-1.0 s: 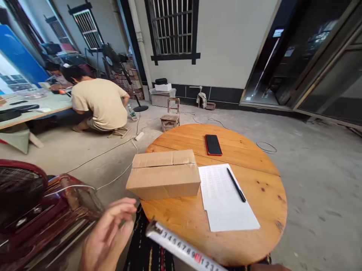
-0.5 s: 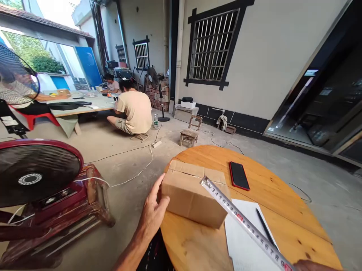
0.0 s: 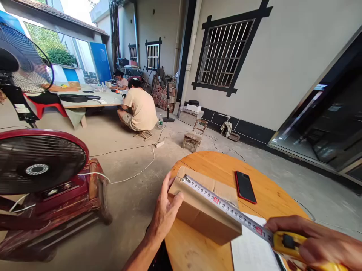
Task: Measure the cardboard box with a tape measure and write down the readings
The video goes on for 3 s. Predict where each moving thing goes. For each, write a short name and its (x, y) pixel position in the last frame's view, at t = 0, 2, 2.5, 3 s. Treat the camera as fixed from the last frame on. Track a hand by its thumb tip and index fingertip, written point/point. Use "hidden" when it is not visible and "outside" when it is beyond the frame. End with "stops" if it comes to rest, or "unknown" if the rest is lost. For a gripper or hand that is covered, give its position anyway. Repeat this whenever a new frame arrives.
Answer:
yellow tape measure: (300, 250) hidden hidden outside
left hand: (179, 191)/(169, 173) (185, 202)/(183, 186) (185, 202)/(183, 186) (185, 206)/(170, 181)

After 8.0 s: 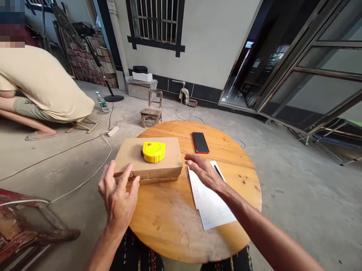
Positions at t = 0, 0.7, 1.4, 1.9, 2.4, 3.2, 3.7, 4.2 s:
black pen: (219, 172) (240, 185) (246, 193) (232, 190) (229, 193) stops
left hand: (137, 177)/(131, 166) (213, 232)/(221, 218) (209, 218)/(216, 210) (209, 211)/(215, 205) stops
right hand: (190, 161)/(186, 157) (238, 183)/(230, 180) (230, 192)/(228, 196) (216, 190)/(213, 194) (213, 191)/(211, 197) stops

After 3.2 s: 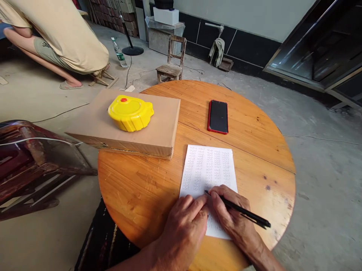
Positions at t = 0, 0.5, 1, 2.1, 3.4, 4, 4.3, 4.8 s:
black pen: (238, 209) (242, 208) (239, 208) (245, 207) (245, 206) (243, 205) (243, 205) (247, 205)
right hand: (214, 194)/(209, 199) (216, 193)/(212, 199) (215, 192)/(211, 199) (219, 191)/(214, 197) (220, 191)/(215, 196) (219, 190)/(214, 197) (219, 191)/(215, 197) (223, 189)/(217, 195)

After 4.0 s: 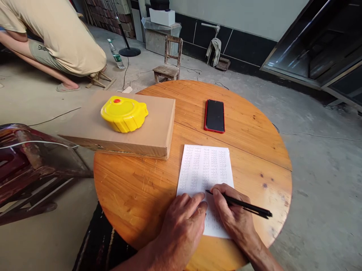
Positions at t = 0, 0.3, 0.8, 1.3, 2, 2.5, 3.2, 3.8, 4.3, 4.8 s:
black pen: (239, 203) (239, 204) (243, 203) (241, 202) (241, 203) (255, 204) (217, 194) stops
left hand: (200, 210)/(208, 204) (200, 210)/(208, 205) (200, 211)/(209, 204) (199, 210)/(209, 204) (200, 210)/(209, 204) (199, 210)/(209, 206) (198, 214)/(206, 218) (177, 236)/(190, 226) (173, 222)/(185, 217) (135, 211)/(148, 201)
right hand: (215, 189)/(211, 196) (215, 190)/(211, 196) (219, 188)/(214, 194) (217, 189)/(212, 195) (216, 188)/(212, 195) (226, 186)/(221, 189) (238, 199)/(221, 182) (234, 227)/(234, 211) (235, 230)/(233, 212) (224, 206)/(227, 184)

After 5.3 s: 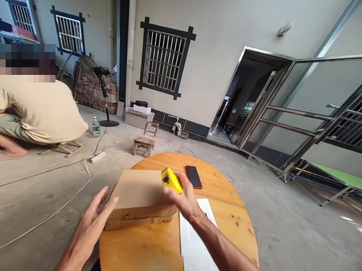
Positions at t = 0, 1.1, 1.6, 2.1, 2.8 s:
brown cardboard box: (141, 197) (141, 197) (141, 197) (141, 197) (151, 220)
yellow tape measure: (171, 181) hidden hidden (211, 219) (215, 201)

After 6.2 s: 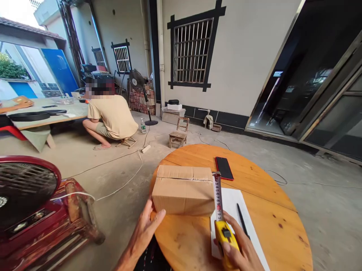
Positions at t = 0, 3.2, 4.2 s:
brown cardboard box: (184, 190) (177, 177) (177, 177)
yellow tape measure: (227, 241) hidden (182, 170)
left hand: (162, 203)/(158, 189) (166, 225)/(171, 219) (158, 185)/(147, 174)

